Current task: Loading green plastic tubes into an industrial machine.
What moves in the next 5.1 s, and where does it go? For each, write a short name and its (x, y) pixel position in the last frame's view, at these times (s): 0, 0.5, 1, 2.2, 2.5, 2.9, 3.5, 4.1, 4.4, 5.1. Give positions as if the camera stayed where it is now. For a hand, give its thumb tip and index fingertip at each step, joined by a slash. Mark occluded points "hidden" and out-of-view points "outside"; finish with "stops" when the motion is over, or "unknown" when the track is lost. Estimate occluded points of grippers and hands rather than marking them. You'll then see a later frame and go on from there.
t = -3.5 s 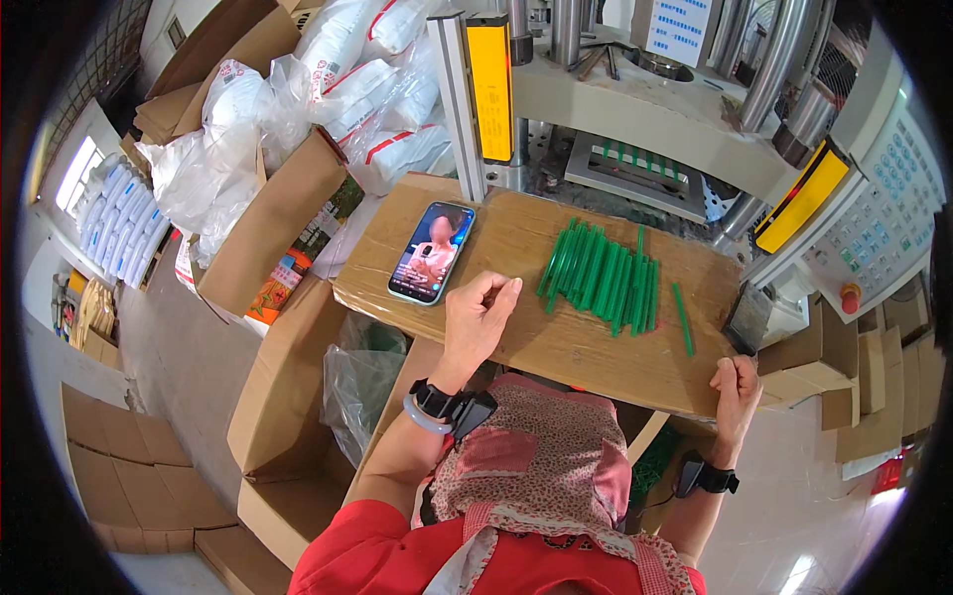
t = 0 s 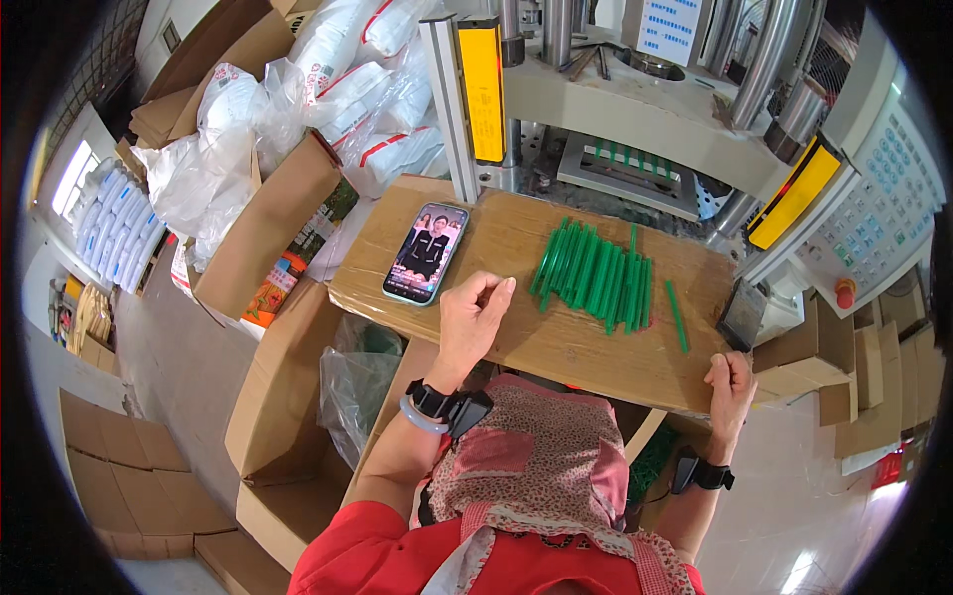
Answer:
green plastic runner scrap: hidden hidden hidden (655, 121) (655, 121) (655, 121) (636, 110) (644, 120) (625, 177) (346, 156)
left hand: (509, 283)/(503, 293) (511, 283)/(503, 291) (513, 283)/(504, 291) (498, 282)/(494, 298) (498, 278)/(493, 291) (539, 234)/(522, 240) (614, 101)/(602, 99) (639, 116)/(621, 108) (561, 159)/(531, 158) (348, 147)/(336, 154)
right hand: (720, 356)/(718, 372) (719, 356)/(717, 370) (719, 355)/(718, 370) (745, 350)/(748, 345) (736, 356)/(739, 351) (703, 375)/(707, 367) (689, 390)/(697, 377) (690, 394)/(698, 380) (700, 377)/(703, 369) (711, 372)/(711, 367)

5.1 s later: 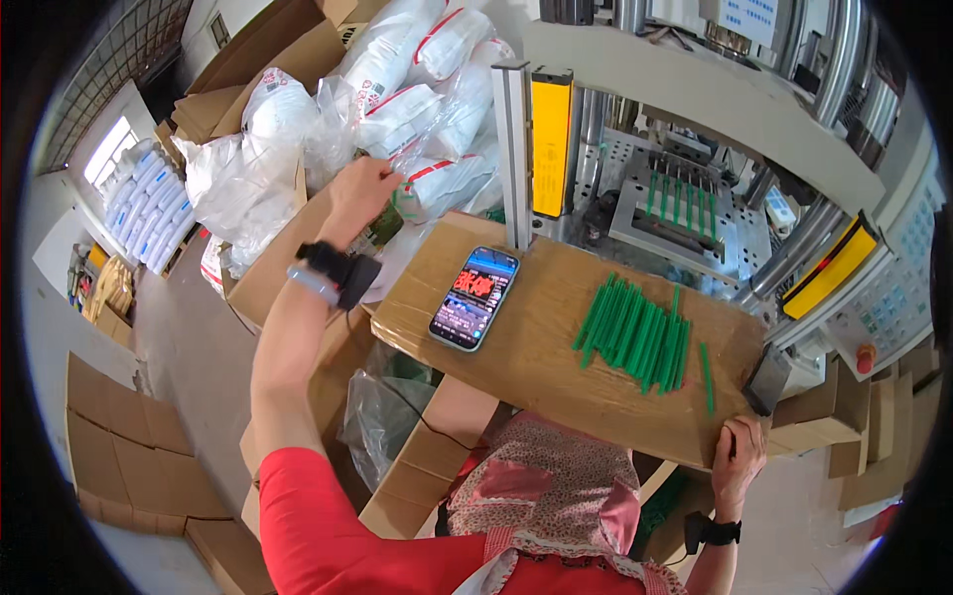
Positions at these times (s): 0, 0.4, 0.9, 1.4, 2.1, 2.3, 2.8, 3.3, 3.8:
green plastic runner scrap: (401, 193) (460, 151) hidden hidden hidden hidden hidden hidden hidden
left hand: (399, 178)/(386, 182) (454, 136)/(441, 137) (476, 171)/(470, 173) (646, 306)/(644, 301) (660, 204)/(656, 209) (652, 200)/(650, 205) (658, 203)/(653, 196) (673, 203)/(665, 192) (681, 205)/(676, 203)
right hand: (731, 431)/(732, 426) (732, 432)/(732, 428) (732, 430)/(733, 423) (738, 375)/(742, 360) (721, 231)/(729, 249) (710, 233)/(722, 251) (703, 231)/(713, 248) (696, 227)/(709, 242) (696, 229)/(699, 237)

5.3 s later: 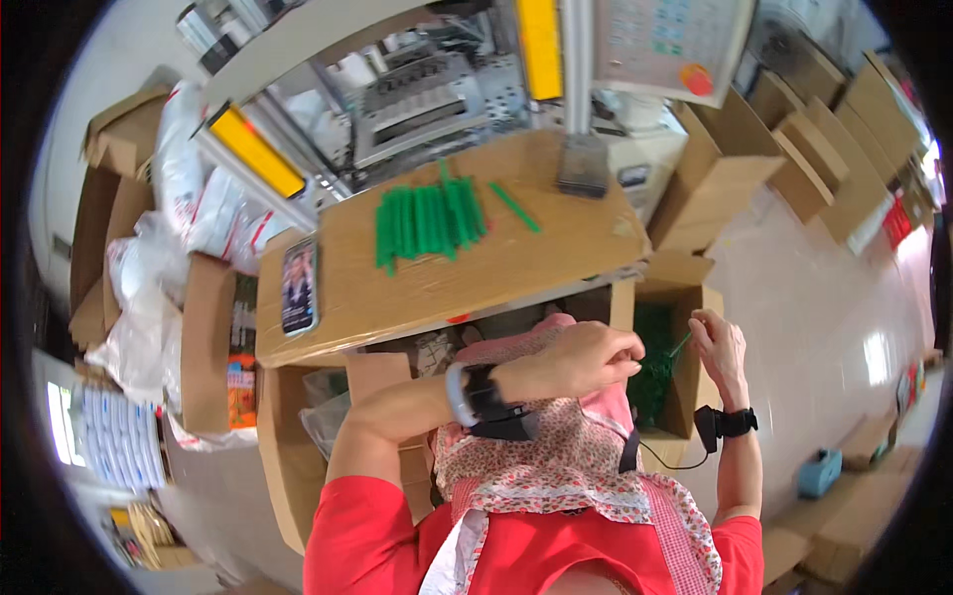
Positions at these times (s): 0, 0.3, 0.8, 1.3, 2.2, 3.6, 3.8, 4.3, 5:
single green plastic tube: (515, 207) (515, 207) (490, 188) hidden hidden hidden hidden hidden hidden
bunch of green plastic tubes: hidden (384, 231) (384, 231) (389, 230) (383, 235) (392, 231) (391, 229) (396, 222) (362, 173)
bunch of green plastic tubes: hidden (470, 203) (470, 203) (492, 189) (497, 192) (510, 185) (512, 179) (498, 172) (473, 132)
left hand: (634, 368)/(633, 356) (450, 280)/(446, 269) (393, 226)/(385, 220) (399, 228)/(387, 223) (396, 235)/(393, 236) (387, 212)/(390, 212) (388, 209)/(392, 212) (393, 210)/(397, 213) (381, 172)/(372, 182)
right hand: (694, 327)/(698, 322) (577, 240)/(571, 227) (494, 186)/(495, 172) (497, 173)/(501, 160) (529, 178)/(529, 164) (522, 182)/(529, 167) (528, 177)/(535, 163) (524, 177)/(533, 164) (484, 137)/(502, 135)

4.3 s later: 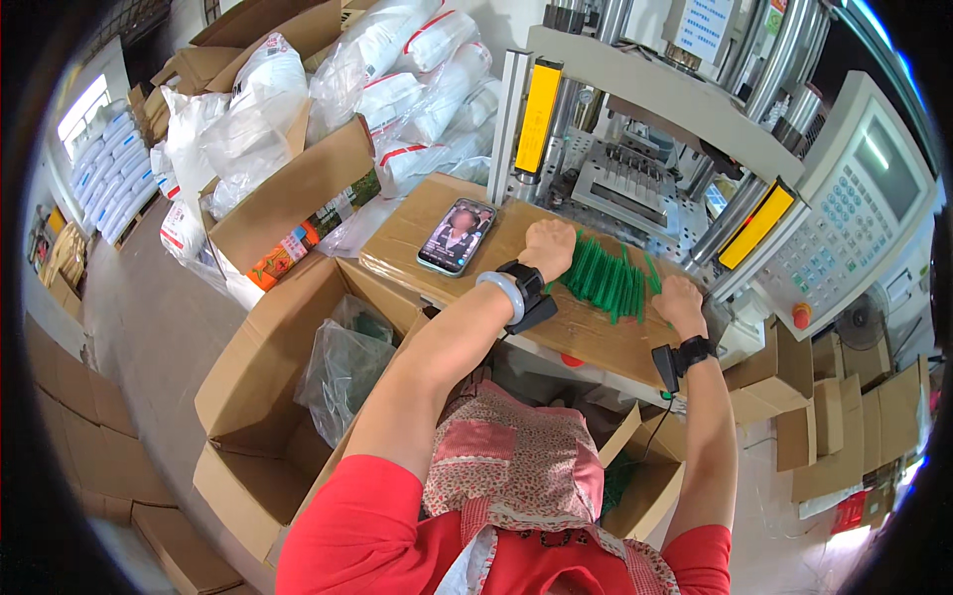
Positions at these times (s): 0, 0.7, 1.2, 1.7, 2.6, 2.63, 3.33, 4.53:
bunch of green plastic tubes: (567, 256) (589, 205) (627, 178) (611, 178) (611, 178) (610, 178) (604, 180) (618, 179)
bunch of green plastic tubes: (655, 283) (673, 247) (653, 189) (643, 188) (644, 194) (644, 193) (654, 188) (656, 189)
left hand: (561, 242)/(559, 247) (589, 214)/(575, 214) (629, 189)/(617, 187) (613, 184)/(604, 182) (603, 180)/(593, 180) (601, 179)/(590, 179) (597, 168)/(590, 164) (538, 287)/(532, 284)
right hand: (658, 298)/(667, 293) (664, 252)/(674, 261) (643, 193)/(648, 201) (641, 189)/(644, 200) (654, 201)/(655, 213) (654, 201)/(655, 213) (658, 207)/(664, 206) (706, 351)/(711, 338)

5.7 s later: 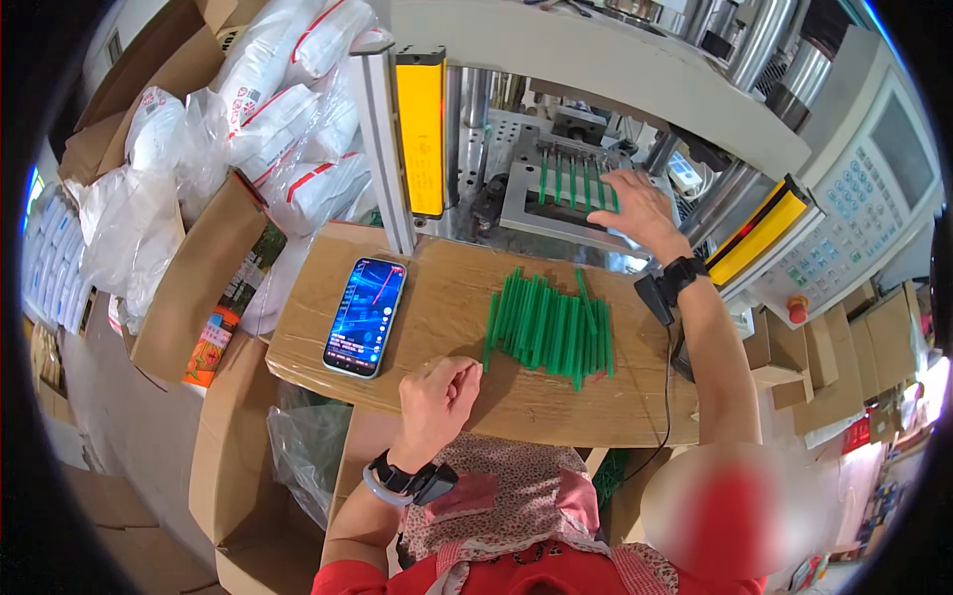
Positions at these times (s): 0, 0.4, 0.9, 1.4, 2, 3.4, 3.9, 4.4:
right hand: (595, 216)/(607, 179) (578, 210)/(588, 171) (552, 201)/(559, 158) (598, 197)/(611, 160) (609, 220)/(621, 183) (548, 199)/(561, 152) (612, 216)/(615, 177) (625, 222)/(628, 185)

